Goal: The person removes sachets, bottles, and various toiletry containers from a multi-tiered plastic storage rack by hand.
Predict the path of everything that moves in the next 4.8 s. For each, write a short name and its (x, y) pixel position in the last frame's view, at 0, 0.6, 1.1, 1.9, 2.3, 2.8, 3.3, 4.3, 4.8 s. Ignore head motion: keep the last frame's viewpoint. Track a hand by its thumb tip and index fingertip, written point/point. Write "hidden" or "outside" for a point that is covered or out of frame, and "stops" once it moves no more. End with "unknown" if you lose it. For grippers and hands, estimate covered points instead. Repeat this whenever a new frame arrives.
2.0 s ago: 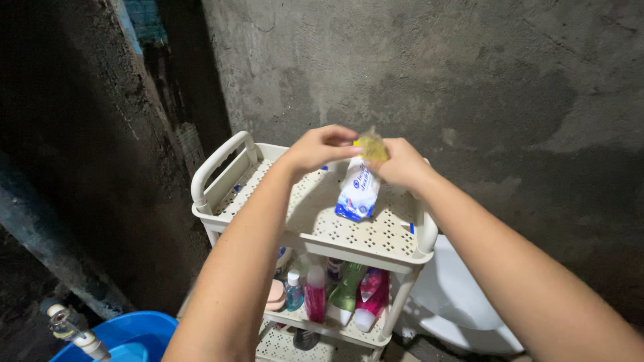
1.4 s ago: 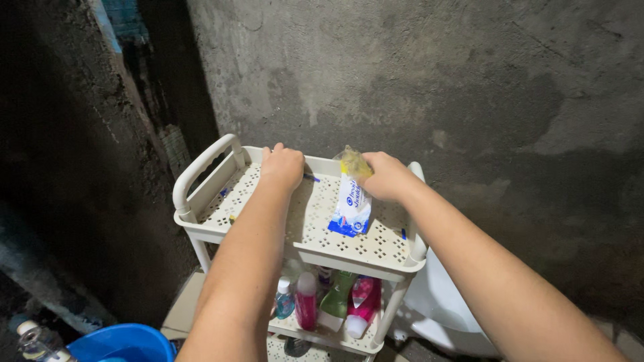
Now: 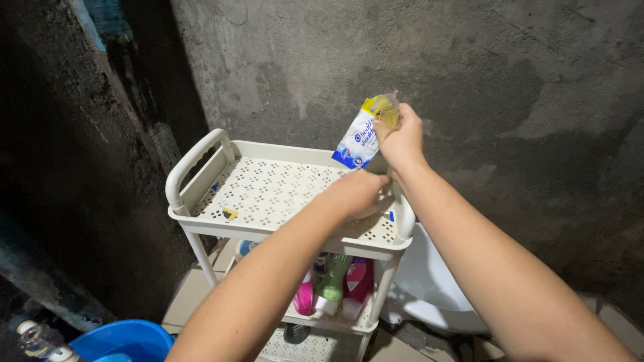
empty shampoo sachets bunch: (366, 134) (360, 139) (359, 139) (351, 143) (222, 180) outside outside hidden hidden
left hand: (381, 204)/(381, 196) (387, 223)/(385, 216) (391, 225)/(388, 223) (328, 153)/(331, 149) (204, 152)/(206, 150) outside outside (46, 278)/(38, 264) (245, 184)/(245, 181)
right hand: (375, 122)/(380, 112) (367, 126)/(371, 115) (365, 129)/(370, 115) (357, 130)/(357, 114) (229, 169)/(225, 149) outside/(1, 355) outside (57, 307)/(26, 270) (366, 203)/(353, 186)

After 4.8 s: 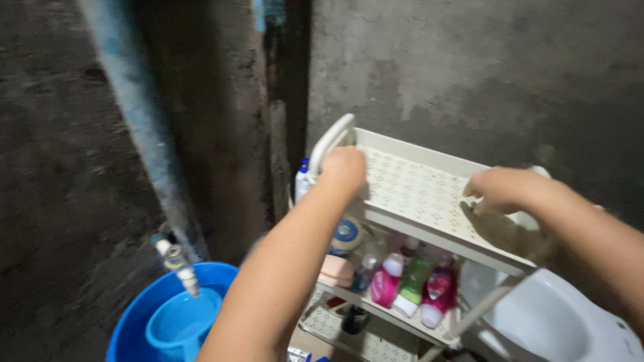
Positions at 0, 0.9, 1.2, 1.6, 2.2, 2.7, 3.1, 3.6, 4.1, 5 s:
small blue wrapper scrap: hidden hidden (430, 198) (356, 198) hidden hidden hidden hidden hidden hidden
left hand: (355, 169)/(354, 167) (352, 151)/(355, 149) (347, 169)/(348, 167) (344, 168)/(345, 161) (341, 176)/(344, 169) (349, 179)/(347, 162) (267, 193)/(263, 184) outside (223, 305)/(221, 288) (350, 249)/(341, 208)
right hand: (476, 213)/(463, 194) (471, 203)/(473, 205) (434, 201)/(428, 194) (364, 201)/(348, 188) (349, 195)/(341, 188) (358, 178)/(354, 171) (269, 185)/(270, 169) outside (223, 311)/(219, 300) (347, 293)/(347, 275)

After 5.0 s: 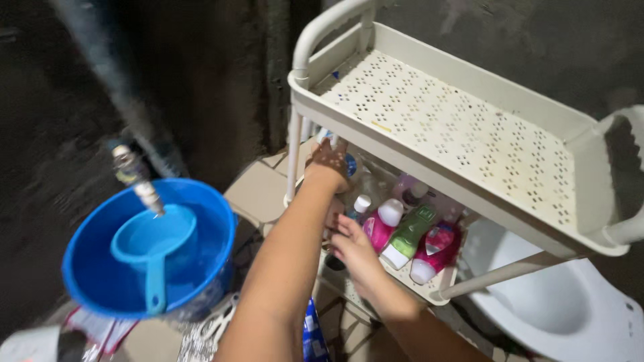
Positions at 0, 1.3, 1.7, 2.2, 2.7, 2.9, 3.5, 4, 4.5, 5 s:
white three-tier plastic rack: (433, 181) (433, 181) (433, 181) (433, 181) (383, 203) (387, 199) (380, 209) stops
round cream jar with blue label: (344, 166) (331, 282) (346, 306) (336, 330) stops
small teal bottle with white cap: (358, 210) (358, 210) (358, 210) (358, 210) (358, 210) (358, 210) (358, 210) (356, 209) (291, 280) (298, 283)
bright pink bottle with white cap: (380, 225) (380, 225) (380, 225) (380, 225) (380, 225) (380, 225) (380, 225) (382, 214) (321, 274) (319, 291)
left hand: (346, 188)/(342, 138) (332, 313)/(345, 256) (353, 328)/(352, 280) (312, 274)/(300, 261) (296, 215)/(292, 209) (294, 216)/(289, 209) (370, 215)/(371, 180) (361, 211)/(362, 190) (305, 271)/(308, 254) (305, 280)/(309, 275)
right hand: (334, 237)/(337, 217) (330, 295)/(327, 289) (357, 319)/(359, 303) (391, 300)/(395, 305) (413, 284)/(416, 278) (409, 283)/(411, 280) (374, 264)/(405, 246) (373, 211)/(392, 197) (311, 278)/(323, 252) (316, 295)/(323, 279)

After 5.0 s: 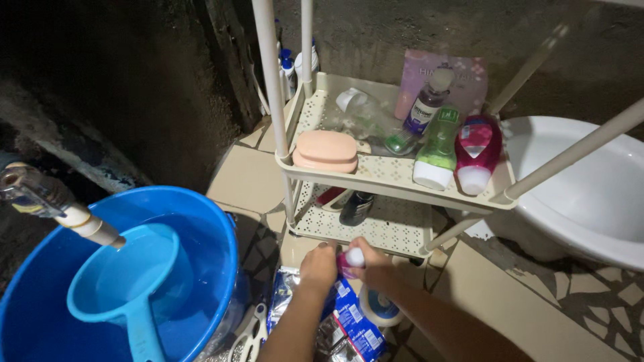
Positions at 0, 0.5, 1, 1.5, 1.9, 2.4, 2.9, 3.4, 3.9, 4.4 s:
peach oval soap case: (325, 152) (335, 146) (359, 205) (341, 293) stops
clear bottle with green label: (372, 119) (372, 119) (372, 119) (372, 119) (372, 119) (364, 109) (372, 121) (295, 202) (276, 212) (290, 231)
small bottle with purple label: (426, 105) (426, 105) (426, 105) (426, 105) (426, 105) (426, 105) (417, 105) (338, 177) (304, 229) (302, 246)
left hand: (330, 256)/(332, 249) (345, 147)/(345, 111) (370, 226)/(349, 185) (354, 280)/(340, 265) (394, 150)/(390, 131) (389, 146)/(396, 142) (358, 129)/(369, 114) (316, 172)/(308, 163) (292, 231)/(281, 220) (288, 241)/(283, 220)
right hand: (348, 269)/(351, 247) (336, 237)/(335, 218) (360, 250)/(355, 231) (370, 275)/(353, 252) (415, 193)/(409, 169) (432, 115)/(459, 90) (415, 102)/(422, 85) (337, 161)/(333, 138) (299, 232)/(302, 215) (304, 251)/(300, 238)

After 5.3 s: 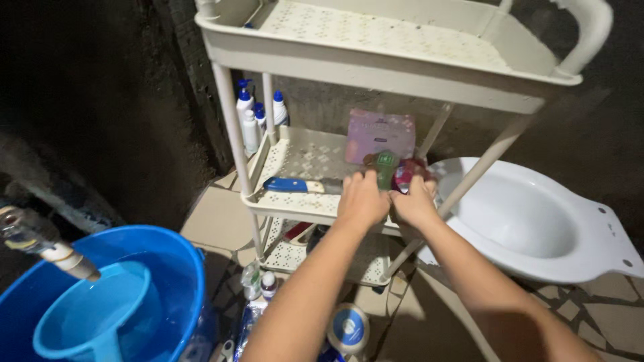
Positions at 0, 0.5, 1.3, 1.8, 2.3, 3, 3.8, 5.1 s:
green bottle with white cap: (383, 171) (376, 180) (350, 185) (330, 189) (341, 244) (358, 273) (348, 293) (348, 293)
dark pink bottle with white cap: (410, 176) (403, 171) (392, 171) (376, 211) (385, 262) (385, 281) (255, 287) outside
left hand: (387, 191)/(374, 173) (395, 200)/(370, 196) (371, 210)/(368, 193) (346, 211)/(338, 188) (354, 252)/(352, 243) (362, 283)/(361, 268) (259, 294)/(272, 267) outside
right hand: (391, 193)/(412, 168) (395, 187)/(417, 155) (403, 194)/(403, 180) (411, 226)/(397, 204) (416, 252)/(405, 228) (390, 287)/(390, 264) (274, 241)/(264, 238) outside

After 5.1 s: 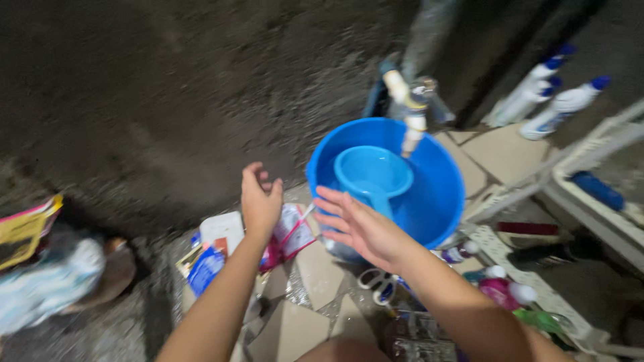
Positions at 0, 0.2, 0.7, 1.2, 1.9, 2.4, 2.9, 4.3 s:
pink Himalayan spout pouch: outside outside outside outside outside (584, 264) (447, 311) (447, 311)
knife with blue handle: (624, 206) (624, 206) (624, 206) (624, 206) (624, 206) (624, 206) (624, 206) (524, 222)
left hand: (278, 182)/(259, 166) (356, 149)/(352, 129) outside outside outside (556, 252)/(564, 238) (501, 260)/(492, 253) (508, 247)/(502, 236)
right hand: (346, 193)/(319, 192) (408, 170)/(379, 153) outside outside outside (575, 305)/(566, 279) (530, 304)/(527, 283) (528, 252)/(535, 234)

